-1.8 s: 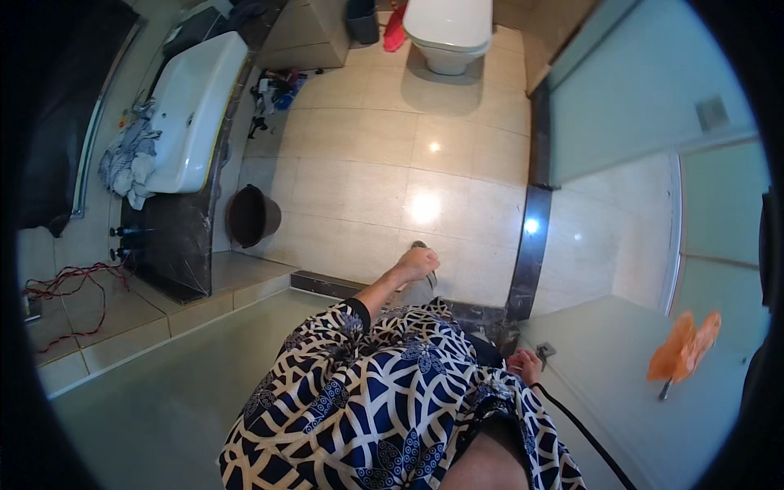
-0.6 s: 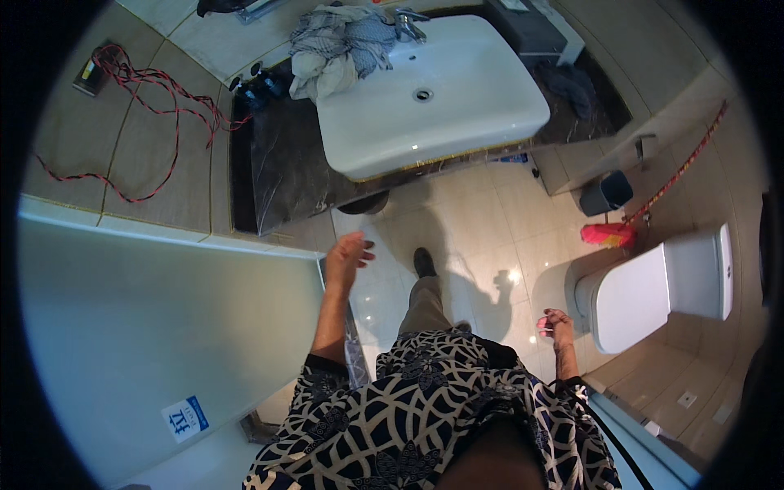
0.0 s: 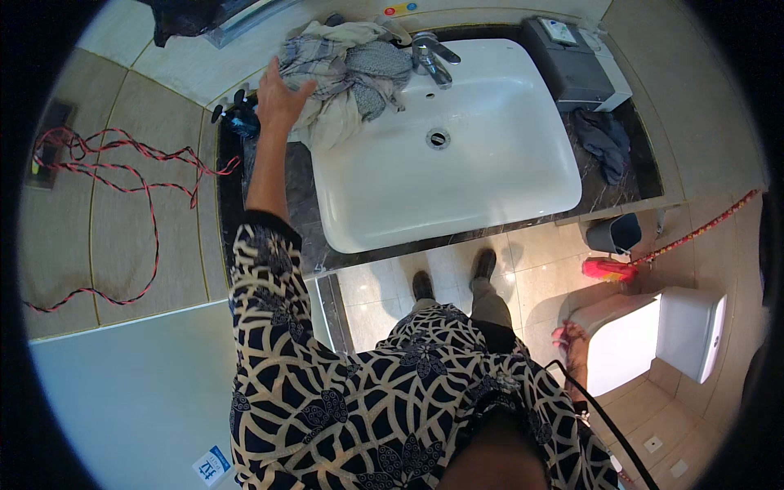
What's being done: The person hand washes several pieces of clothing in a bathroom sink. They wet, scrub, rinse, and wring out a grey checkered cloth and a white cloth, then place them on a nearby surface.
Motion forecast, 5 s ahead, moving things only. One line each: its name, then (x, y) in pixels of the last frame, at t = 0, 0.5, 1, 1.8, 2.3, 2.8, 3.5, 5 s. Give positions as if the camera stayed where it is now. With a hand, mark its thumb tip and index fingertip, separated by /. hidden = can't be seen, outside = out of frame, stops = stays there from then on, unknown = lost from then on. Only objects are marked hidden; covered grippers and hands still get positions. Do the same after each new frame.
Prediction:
grey checkered cloth: (355, 66) (362, 66) (372, 98) (385, 157) (393, 145) (436, 147) (416, 152) (455, 156)
off-white cloth: (328, 116) (328, 116) (328, 116) (355, 83) (350, 72) (345, 85) stops
left hand: (310, 83)/(275, 60) (293, 49)/(288, 45) (336, 119)/(319, 98) (361, 98)/(341, 77) (334, 71)/(320, 53) (321, 72)/(311, 67) (317, 71)/(311, 67) (409, 168)/(402, 149)
right hand: (571, 325)/(562, 323) (591, 204)/(581, 201) (478, 183)/(466, 183) (403, 184)/(400, 149) (453, 174)/(445, 164) (538, 188)/(535, 183) (450, 192)/(440, 179) (444, 60)/(437, 49)

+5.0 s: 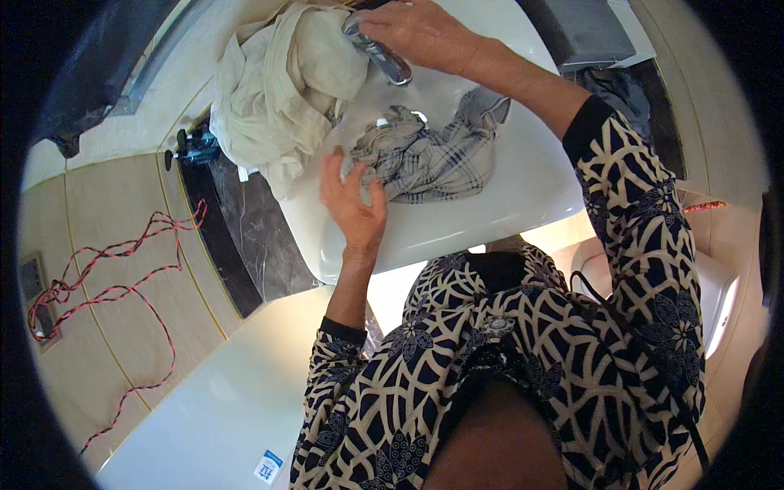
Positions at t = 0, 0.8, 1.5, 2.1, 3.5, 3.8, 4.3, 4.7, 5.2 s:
grey checkered cloth: (429, 157) (416, 154) (414, 147) (416, 154) (423, 145) (410, 136) (427, 152) (414, 141) (424, 149)
chrome faucet lever: (370, 24) (363, 46) stops
left hand: (376, 180)/(365, 162) (377, 121)/(385, 123) (393, 134)/(382, 135) (403, 142)/(394, 134) (408, 136)/(395, 134) (388, 110)/(382, 116) (419, 156)/(407, 140) (395, 124)/(386, 130) (411, 156)/(395, 134)
right hand: (391, 42)/(378, 30) (398, 121)/(399, 112) (406, 142)/(416, 132) (432, 155)/(430, 137) (422, 140)/(419, 123) (407, 112)/(405, 96) (447, 168)/(431, 140) (411, 121)/(411, 106) (449, 148)/(432, 123)

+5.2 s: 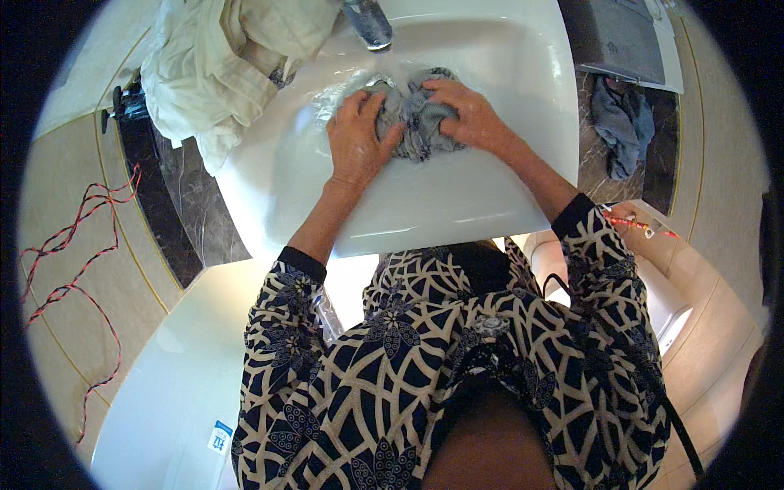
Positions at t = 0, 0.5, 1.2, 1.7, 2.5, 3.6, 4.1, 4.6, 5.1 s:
grey checkered cloth: (410, 119) (405, 108) (407, 116) (400, 95) (413, 128) (407, 117) (388, 81) (418, 121) (408, 96)
left hand: (393, 123)/(379, 94) (387, 101)/(377, 82) (394, 144)/(385, 105) (384, 92)/(373, 75) (403, 114)/(390, 102) (395, 126)/(389, 101) (367, 66)/(358, 75) (396, 123)/(380, 90) (382, 97)/(378, 85)
right hand: (439, 123)/(426, 91) (403, 90)/(403, 63) (431, 157)/(431, 139) (399, 80)/(406, 68) (421, 118)/(415, 93) (430, 141)/(425, 119) (407, 54)/(409, 39) (457, 151)/(445, 126) (418, 88)/(416, 76)

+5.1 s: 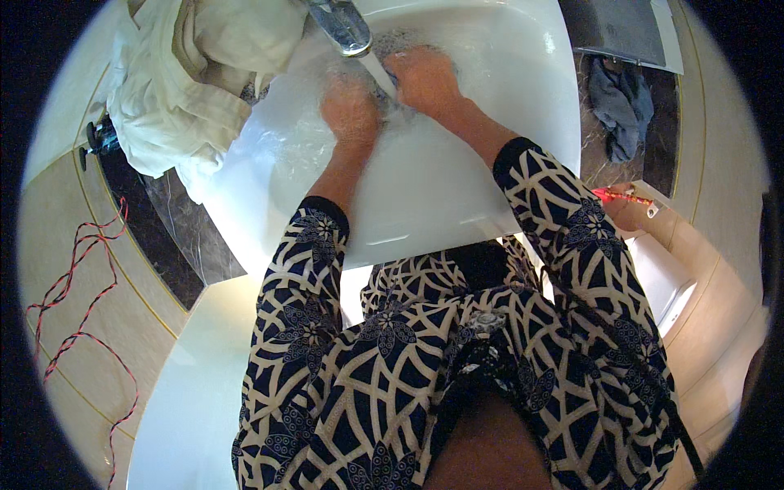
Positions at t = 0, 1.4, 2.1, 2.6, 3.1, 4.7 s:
grey checkered cloth: (387, 88) (376, 81) (410, 69) (327, 79) (457, 130) (329, 123)
left hand: (360, 91)/(355, 80) (353, 61)/(344, 64) (449, 99)/(417, 69) unknown
right hand: (397, 79)/(394, 67) (385, 59)/(389, 43) (445, 41)/(433, 19) unknown

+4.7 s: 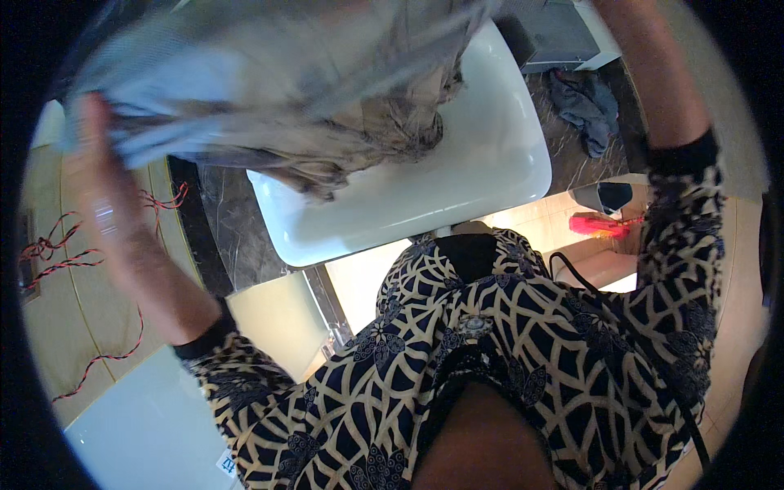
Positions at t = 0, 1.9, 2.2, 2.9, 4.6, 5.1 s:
grey checkered cloth: (312, 86) (316, 61) (314, 86) (403, 145) (368, 123) (353, 70)

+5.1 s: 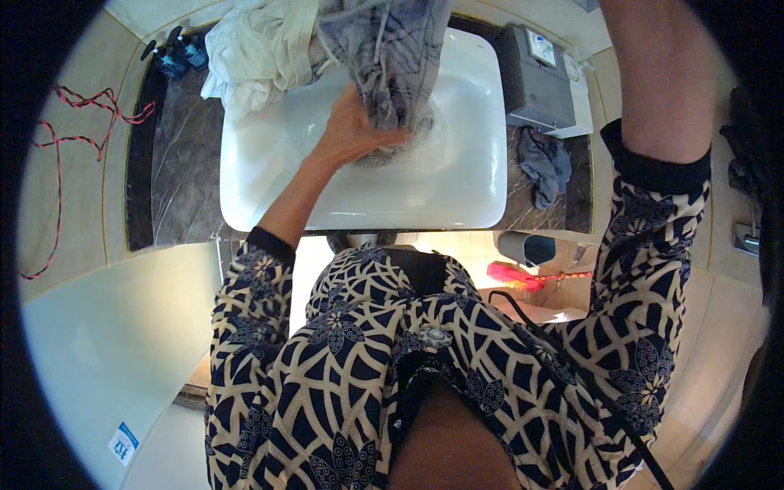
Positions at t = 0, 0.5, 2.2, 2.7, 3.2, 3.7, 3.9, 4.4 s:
grey checkered cloth: (386, 67) (404, 90) (346, 136) (349, 126) (347, 135) (294, 168) (287, 179) (292, 192)
chrome faucet lever: (375, 15) (375, 15) (375, 15) (375, 15) (380, 14) (412, 33) (412, 33) hidden
left hand: (409, 135)/(377, 82) (356, 118)/(343, 100) (337, 120)/(354, 118) (316, 100)/(346, 94) (313, 104)/(341, 98) (274, 126)/(293, 122) (268, 140)/(285, 134) (256, 154)/(273, 146)

